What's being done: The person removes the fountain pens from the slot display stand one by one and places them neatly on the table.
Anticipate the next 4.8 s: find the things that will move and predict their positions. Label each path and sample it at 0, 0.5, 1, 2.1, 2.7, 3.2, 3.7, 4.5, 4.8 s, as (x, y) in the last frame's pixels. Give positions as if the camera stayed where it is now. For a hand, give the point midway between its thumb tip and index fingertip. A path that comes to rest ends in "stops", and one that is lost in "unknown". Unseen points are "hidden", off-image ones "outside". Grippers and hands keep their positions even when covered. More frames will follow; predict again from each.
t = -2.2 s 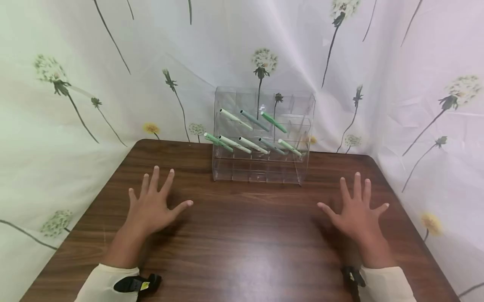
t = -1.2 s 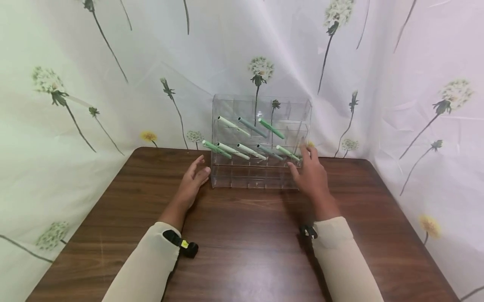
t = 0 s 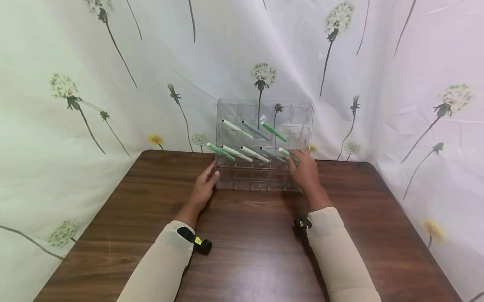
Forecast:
light green fountain pen: (289, 154) (290, 154) (289, 152) (292, 154) (268, 182) (254, 196) (240, 204) (227, 213) (225, 214)
right hand: (277, 154) (276, 154) (278, 152) (281, 155) (258, 179) (247, 180) (232, 188) (219, 198) (217, 199)

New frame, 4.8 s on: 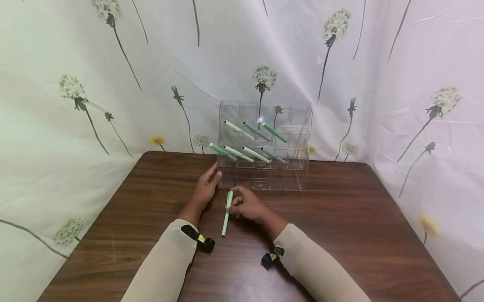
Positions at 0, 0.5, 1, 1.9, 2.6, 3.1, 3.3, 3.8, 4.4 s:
right hand: (219, 199) (216, 203) (216, 203) (230, 193) (248, 176) (258, 161) (261, 157) (263, 151) (259, 154)

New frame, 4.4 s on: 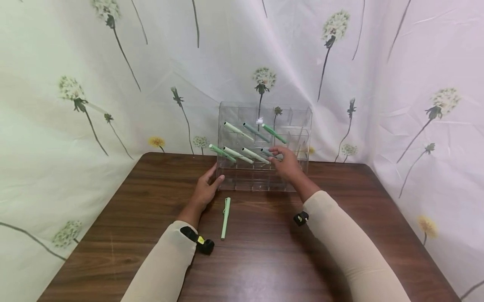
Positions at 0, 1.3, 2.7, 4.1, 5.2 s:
gray-blue fountain pen: (270, 154) (271, 148) (280, 143) (252, 190) (242, 210)
right hand: (259, 155) (262, 149) (270, 135) (242, 176) (231, 196)

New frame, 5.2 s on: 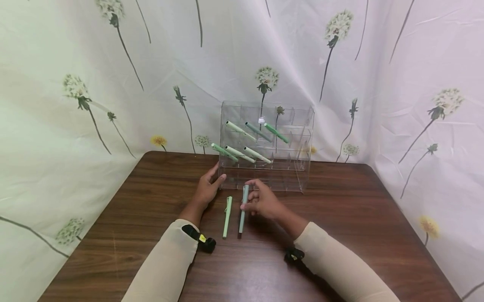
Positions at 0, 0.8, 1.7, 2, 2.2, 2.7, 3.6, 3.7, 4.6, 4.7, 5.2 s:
gray-blue fountain pen: (244, 209) (239, 216) stops
right hand: (233, 195) (229, 203) (227, 206) (227, 205) (227, 204) (230, 201) (241, 189) (243, 185) (250, 163) (250, 160) (247, 154)

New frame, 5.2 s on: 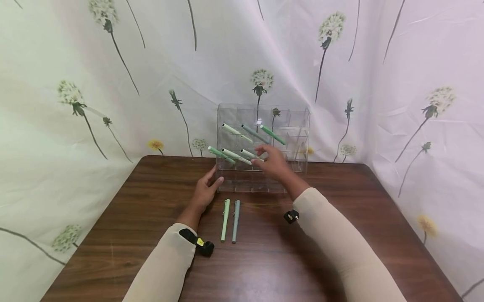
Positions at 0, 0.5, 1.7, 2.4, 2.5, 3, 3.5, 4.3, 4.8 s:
white fountain pen: (254, 157) (254, 156) (253, 152) (255, 147) (255, 146) (258, 144) (258, 161) (254, 183) (249, 201)
right hand: (244, 156) (242, 155) (242, 153) (244, 148) (244, 147) (246, 145) (251, 143) (247, 167) (240, 188)

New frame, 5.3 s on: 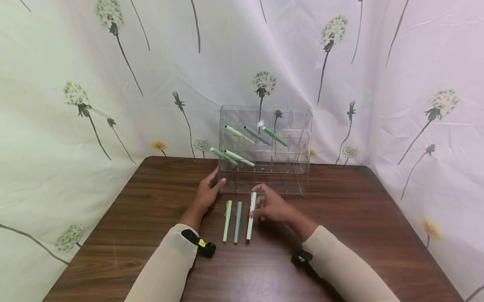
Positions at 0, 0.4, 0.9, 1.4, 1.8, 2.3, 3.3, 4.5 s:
right hand: (241, 202) (238, 206) (236, 208) (237, 209) (236, 211) (236, 209) (238, 198) (229, 161)

